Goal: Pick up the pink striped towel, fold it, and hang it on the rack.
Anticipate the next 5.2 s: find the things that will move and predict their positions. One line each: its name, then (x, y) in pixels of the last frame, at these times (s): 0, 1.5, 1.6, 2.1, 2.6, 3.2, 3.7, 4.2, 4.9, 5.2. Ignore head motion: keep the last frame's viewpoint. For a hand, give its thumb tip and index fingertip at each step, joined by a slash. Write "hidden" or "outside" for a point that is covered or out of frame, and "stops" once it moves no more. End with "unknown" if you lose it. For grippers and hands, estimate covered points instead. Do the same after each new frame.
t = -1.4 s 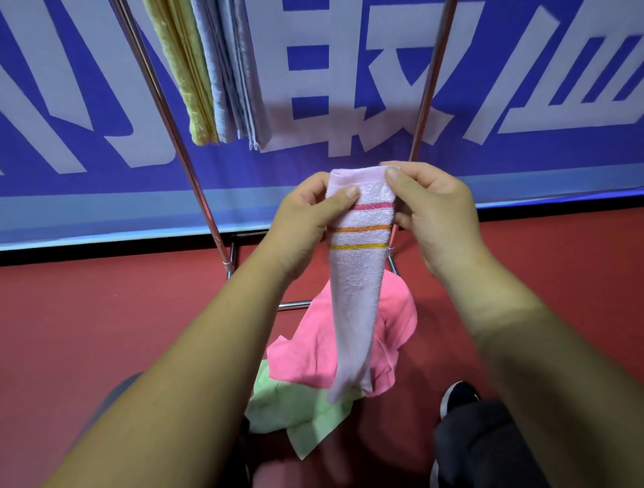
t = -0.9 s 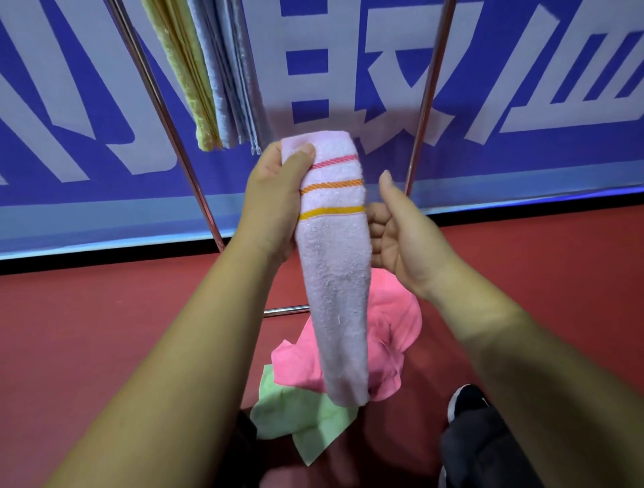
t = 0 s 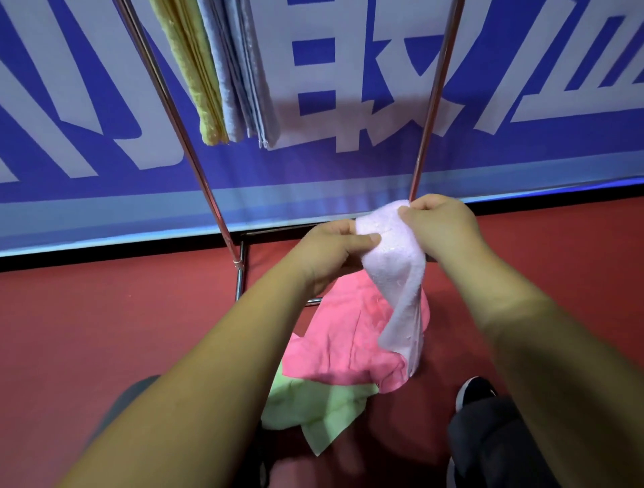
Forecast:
pale pink striped towel: (394, 260) (363, 253) (360, 251) (388, 266) (363, 255) (354, 252) (359, 209) (364, 219) (370, 208) (423, 101)
left hand: (377, 243)/(378, 235) (361, 220)/(352, 193) (356, 217)/(351, 187) (370, 244)/(372, 241) (349, 223)/(359, 205) (324, 200)/(323, 213) (377, 251)/(361, 227) (336, 236)/(344, 234) (343, 161)/(320, 178) outside
right hand: (401, 209)/(404, 219) (382, 212)/(386, 215) (377, 213)/(385, 218) (392, 208)/(392, 209) (387, 199)/(383, 184) (368, 210)/(361, 189) (383, 203)/(374, 174) (398, 211)/(394, 206) (389, 167)/(397, 165) (425, 1)/outside

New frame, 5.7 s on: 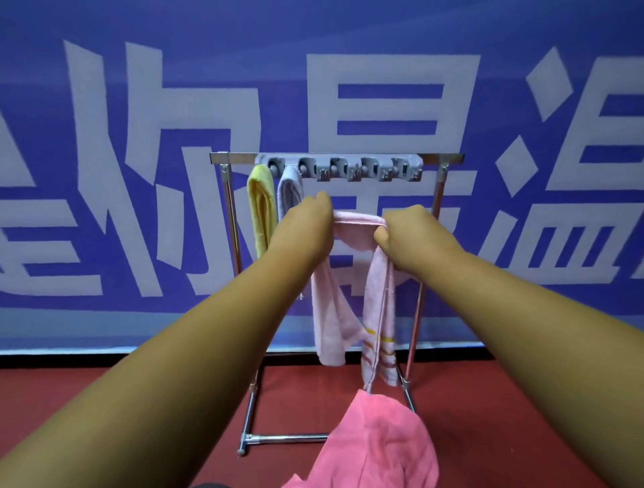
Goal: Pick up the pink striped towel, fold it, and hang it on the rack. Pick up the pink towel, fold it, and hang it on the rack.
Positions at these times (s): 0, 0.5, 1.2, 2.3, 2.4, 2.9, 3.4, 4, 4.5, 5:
pale pink striped towel: (374, 270) (337, 243) (314, 219) (324, 233) (323, 236) (323, 239) (328, 220) (324, 242) stops
bright pink towel: (362, 451) (362, 451) (362, 451) (362, 451) (362, 451) (362, 451) (362, 451) (362, 451) (362, 451) (340, 432)
left hand: (317, 219)/(321, 213) (326, 194)/(326, 193) (318, 162)/(313, 143) (305, 177)/(303, 166) (308, 188)/(304, 178) (315, 205)/(311, 213) (326, 268)/(330, 269) (315, 340)/(317, 335) (322, 428)/(322, 433) outside
right hand: (389, 227)/(395, 238) (370, 175)/(369, 183) (364, 148)/(361, 152) (344, 161)/(344, 163) (341, 172)/(342, 171) (330, 214)/(330, 209) (332, 263)/(329, 256) (348, 332)/(343, 327) (364, 425)/(364, 430) (357, 486)/outside

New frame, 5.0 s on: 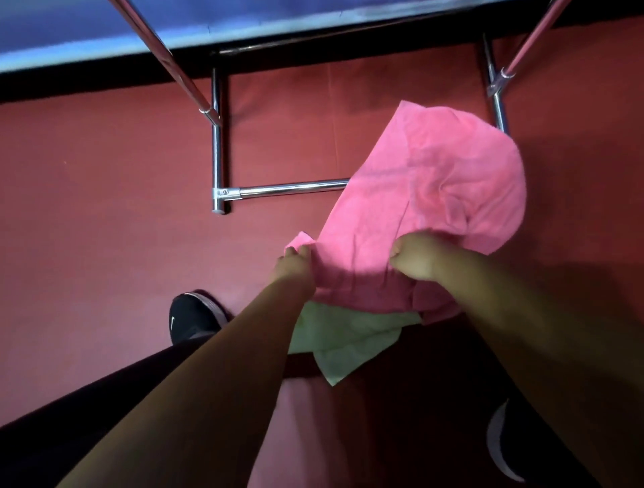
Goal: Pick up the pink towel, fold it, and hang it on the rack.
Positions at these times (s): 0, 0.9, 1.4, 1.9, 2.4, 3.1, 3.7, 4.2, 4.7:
bright pink towel: (374, 221) (409, 381) hidden hidden hidden hidden hidden hidden hidden
left hand: (304, 288)/(302, 255) (368, 204)/(358, 203) outside unknown
right hand: (394, 259)/(398, 264) (387, 222)/(392, 231) outside (535, 292)/(589, 175) unknown

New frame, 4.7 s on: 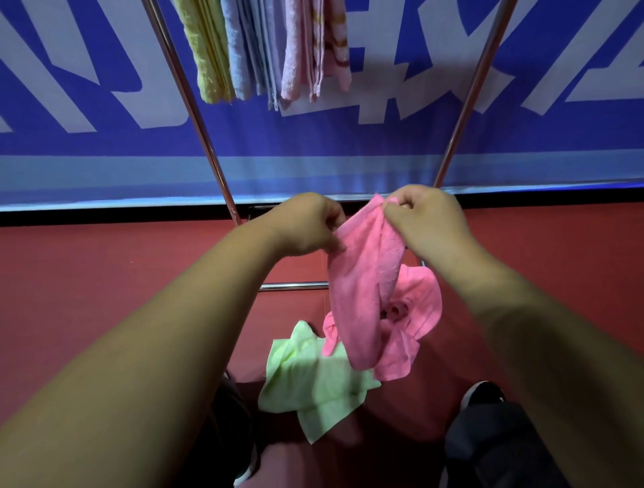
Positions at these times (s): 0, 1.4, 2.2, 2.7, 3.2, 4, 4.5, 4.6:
bright pink towel: (362, 280) (361, 273) (366, 265) (374, 255) (357, 226) (375, 186) (377, 169) (358, 170)
left hand: (342, 249)/(338, 236) (352, 215)/(351, 200) (347, 230)/(341, 221) (338, 220)/(326, 215) (310, 139)/(316, 137) (292, 10)/(298, 10) outside/(290, 31) (281, 2)/(287, 36)
right hand: (391, 204)/(386, 213) (366, 222)/(371, 214) (381, 195)/(389, 194) (416, 184)/(416, 173) (441, 143)/(444, 144) (506, 9)/outside (489, 8)/(500, 4) (486, 16)/(493, 14)

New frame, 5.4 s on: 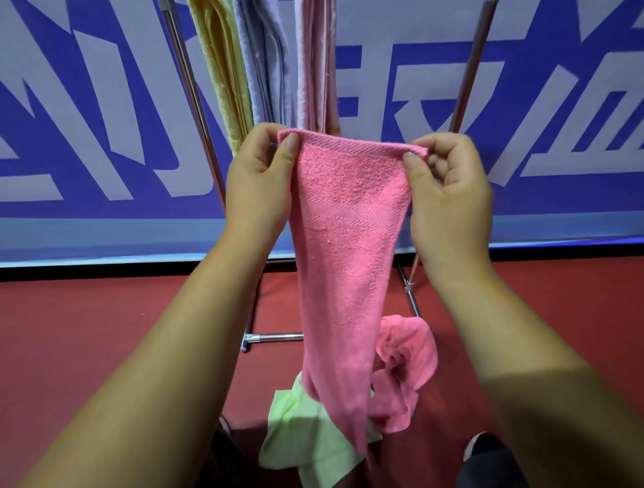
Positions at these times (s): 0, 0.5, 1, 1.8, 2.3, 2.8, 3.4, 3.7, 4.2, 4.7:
bright pink towel: (344, 270) (360, 238) (364, 255) (355, 251) (361, 250) (367, 296) (367, 278) (371, 278) (376, 280) (381, 276)
left hand: (294, 136)/(299, 148) (299, 146)/(306, 152) (301, 158)/(307, 155) (297, 158)/(309, 156) (319, 157)/(331, 163) (364, 177)/(378, 165) (375, 181)/(378, 157) (374, 190)/(376, 163) (377, 193)/(382, 169) (374, 206)/(392, 167)
right hand: (412, 154)/(417, 146) (418, 156)/(421, 151) (415, 166)/(416, 160) (423, 170)/(418, 165) (406, 165)/(404, 165) (389, 174)/(383, 170) (397, 174)/(387, 165) (393, 183)/(385, 171) (403, 183)/(396, 175) (389, 192)/(394, 174)

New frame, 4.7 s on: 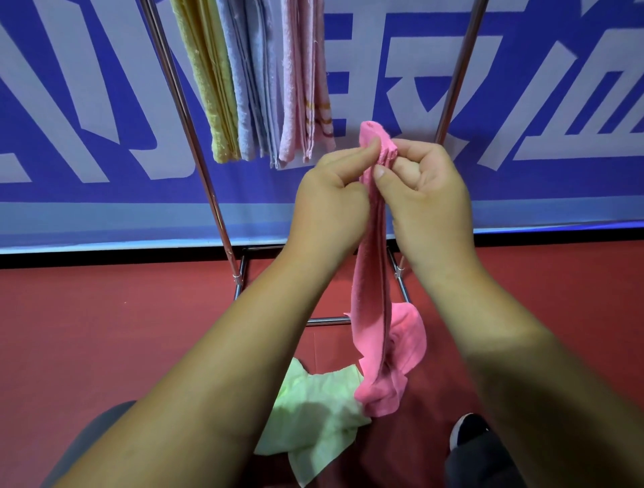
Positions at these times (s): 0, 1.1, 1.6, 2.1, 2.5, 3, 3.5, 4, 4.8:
bright pink towel: (372, 262) (351, 280) (349, 275) (383, 267) (354, 275) (369, 289) (356, 283) (365, 273) (348, 267)
left hand: (366, 186)/(385, 143) (337, 175)/(350, 167) (328, 199)/(333, 227) (358, 224)/(353, 215) (319, 211)/(317, 204) (352, 249)/(361, 248) (339, 211)/(346, 228) (351, 234)/(353, 224) (337, 208)/(339, 197)
right hand: (381, 171)/(387, 151) (399, 175)/(351, 223) (364, 214)/(364, 230) (390, 196)/(383, 211) (359, 219)/(356, 228) (377, 226)/(379, 244) (370, 230)/(365, 233) (381, 221)/(374, 213) (363, 227)/(352, 220)

